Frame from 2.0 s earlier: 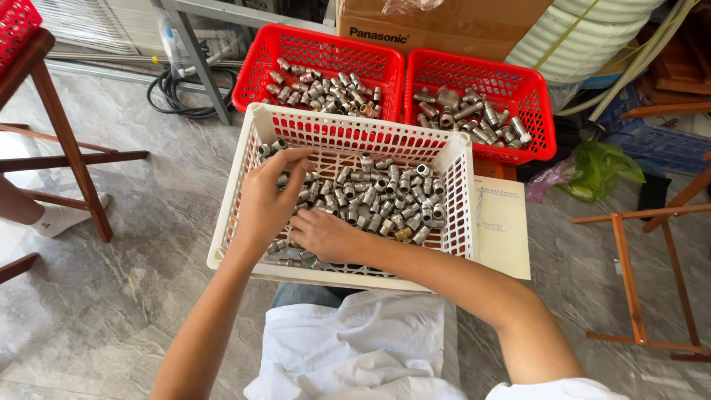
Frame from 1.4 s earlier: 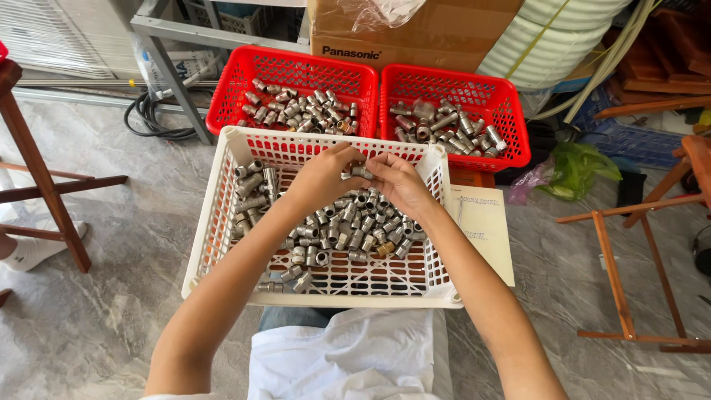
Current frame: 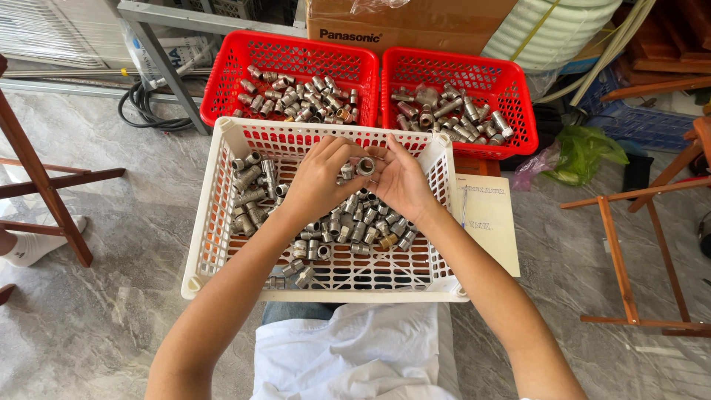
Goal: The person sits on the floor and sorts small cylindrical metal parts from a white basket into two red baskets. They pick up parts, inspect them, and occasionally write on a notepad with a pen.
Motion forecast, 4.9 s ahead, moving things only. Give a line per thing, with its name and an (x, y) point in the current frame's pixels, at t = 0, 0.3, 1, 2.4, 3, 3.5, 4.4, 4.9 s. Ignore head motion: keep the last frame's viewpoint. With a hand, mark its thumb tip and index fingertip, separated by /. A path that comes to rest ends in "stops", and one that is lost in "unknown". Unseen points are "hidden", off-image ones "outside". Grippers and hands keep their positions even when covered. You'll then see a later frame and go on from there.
left hand: (363, 178)/(364, 158) (360, 176)/(362, 157) (354, 171)/(357, 152) (368, 175)/(361, 181) (367, 153)/(370, 182) (374, 173)/(366, 142) (370, 179)/(373, 150) (372, 179)/(372, 150)
right hand: (389, 136)/(366, 149) (395, 137)/(373, 148) (398, 140)/(382, 143) (372, 173)/(356, 148) (367, 157)/(353, 152) (373, 148)/(360, 165) stops

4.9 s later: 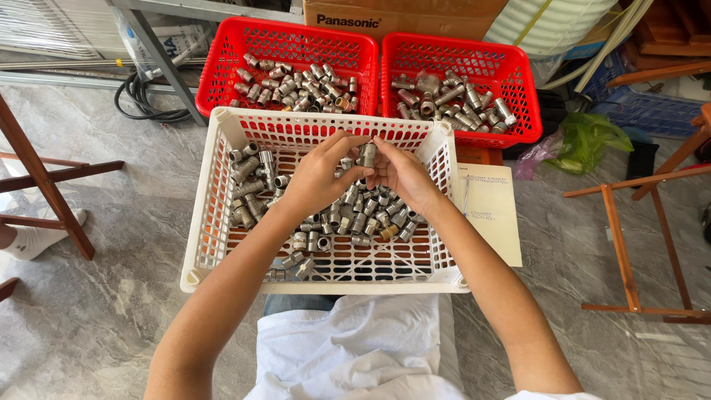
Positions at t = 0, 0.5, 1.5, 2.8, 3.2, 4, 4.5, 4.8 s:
left hand: (370, 170)/(370, 141) (370, 168)/(368, 133) (363, 166)/(359, 148) (380, 168)/(373, 177) (372, 161)/(364, 144) (339, 86)/(314, 81) (317, 81)/(309, 72) (414, 282)/(414, 274)
right hand: (374, 134)/(357, 161) (375, 138)/(355, 145) (387, 136)/(371, 140) (372, 140)/(361, 143) (371, 142)/(363, 153) (347, 169)/(343, 173) (394, 138)/(388, 137) (464, 180)/(486, 165)

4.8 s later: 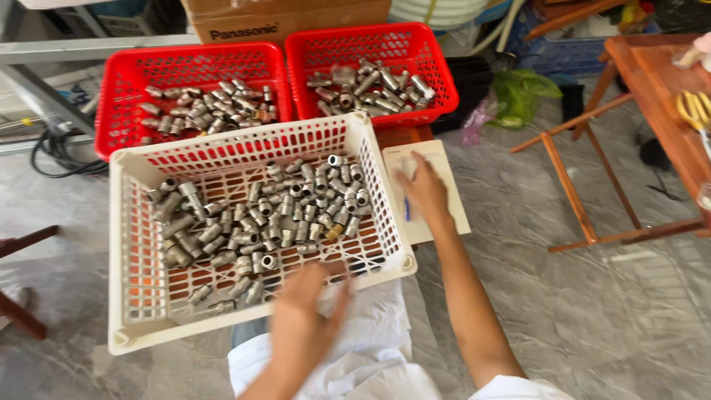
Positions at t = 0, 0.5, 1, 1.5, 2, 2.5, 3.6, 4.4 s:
slim silver metal pipe fitting: hidden hidden hidden hidden hidden hidden (251, 189) (261, 149)
blue and clear ballpoint pen: (405, 196) (436, 141) (423, 161) (435, 158) (402, 182) hidden (380, 172) (380, 172)
left hand: (346, 282)/(343, 275) (437, 265)/(444, 231) (432, 262)/(437, 236) (431, 264)/(435, 237) (458, 305)/(459, 289) (209, 227)/(201, 210) (245, 207)/(247, 192) (266, 167)/(257, 130)
right hand: (388, 165)/(408, 145) (408, 143)/(405, 146) (395, 151)/(397, 157) (405, 147)/(406, 150) (402, 165)/(389, 154) (350, 135)/(335, 123) (241, 174)/(238, 184) (263, 134)/(256, 150)

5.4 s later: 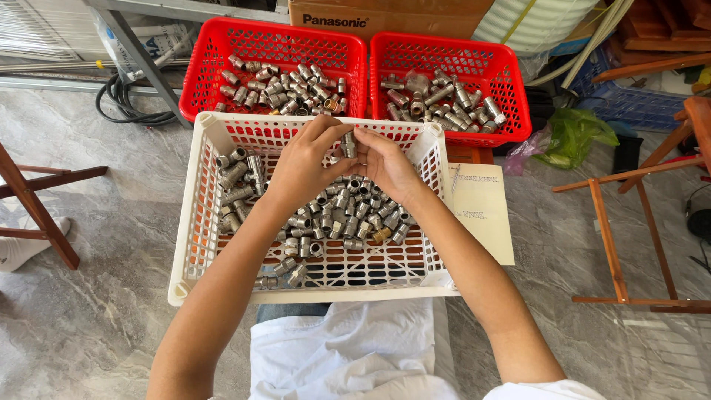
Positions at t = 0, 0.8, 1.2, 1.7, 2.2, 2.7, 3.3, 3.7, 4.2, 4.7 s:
left hand: (352, 162)/(352, 129) (352, 162)/(350, 131) (352, 162)/(351, 131) (352, 163)/(350, 128) (356, 149)/(349, 127) (340, 126)/(342, 149) (329, 115)/(347, 143) (348, 125)/(355, 118) (371, 148)/(349, 115) (368, 152)/(350, 122)
right hand: (353, 128)/(339, 135) (355, 131)/(347, 131) (357, 128)/(346, 130) (357, 129)/(344, 130) (356, 131)/(345, 140) (351, 140)/(340, 131) (342, 140)/(330, 124) (355, 122)/(341, 107) (355, 121)/(336, 116) (349, 124)/(331, 121)

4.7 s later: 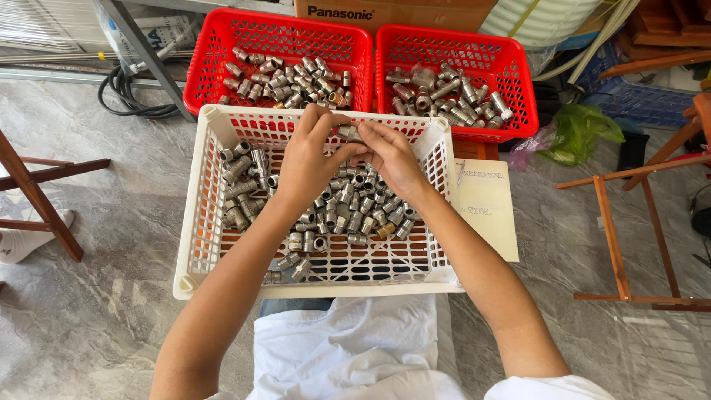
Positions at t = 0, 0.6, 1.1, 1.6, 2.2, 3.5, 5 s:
slim silver metal pipe fitting: (350, 132) (352, 135) (357, 142) (364, 138) (357, 134) (355, 133) hidden
left hand: (372, 143)/(354, 113) (367, 140)/(358, 122) (371, 146)/(365, 130) (370, 147)/(361, 127) (360, 142)/(351, 129) (365, 139)/(356, 124) (283, 33)/(284, 17)
right hand: (352, 114)/(334, 111) (355, 116)/(341, 125) (366, 115)/(332, 124) (373, 115)/(338, 122) (364, 126)/(350, 135) (370, 119)/(335, 145) (343, 142)/(337, 149)

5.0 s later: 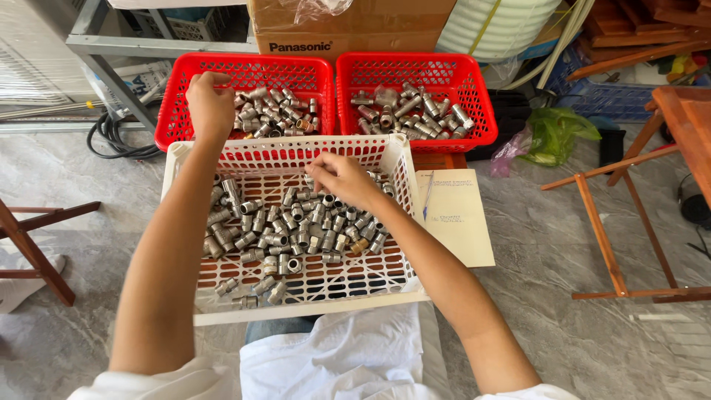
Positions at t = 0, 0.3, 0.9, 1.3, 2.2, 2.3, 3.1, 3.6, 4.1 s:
blue and clear ballpoint pen: (428, 197) (428, 197) (467, 184) (477, 190) (464, 198) (457, 204) (434, 211) stops
left hand: (236, 76)/(235, 61) (285, 191)/(295, 179) (478, 339)/(479, 310) (462, 294)/(470, 268) (458, 300)/(459, 279) (458, 298)/(458, 281) outside/(425, 390) (335, 390)/(340, 369) (336, 184)/(333, 156)
right hand: (300, 169)/(296, 175) (405, 140)/(401, 136) (466, 179)/(476, 149) (448, 174)/(452, 181) (449, 180)/(449, 176) (453, 193)/(447, 176) (220, 287)/(214, 276) (237, 250)/(240, 242) (322, 162)/(313, 167)

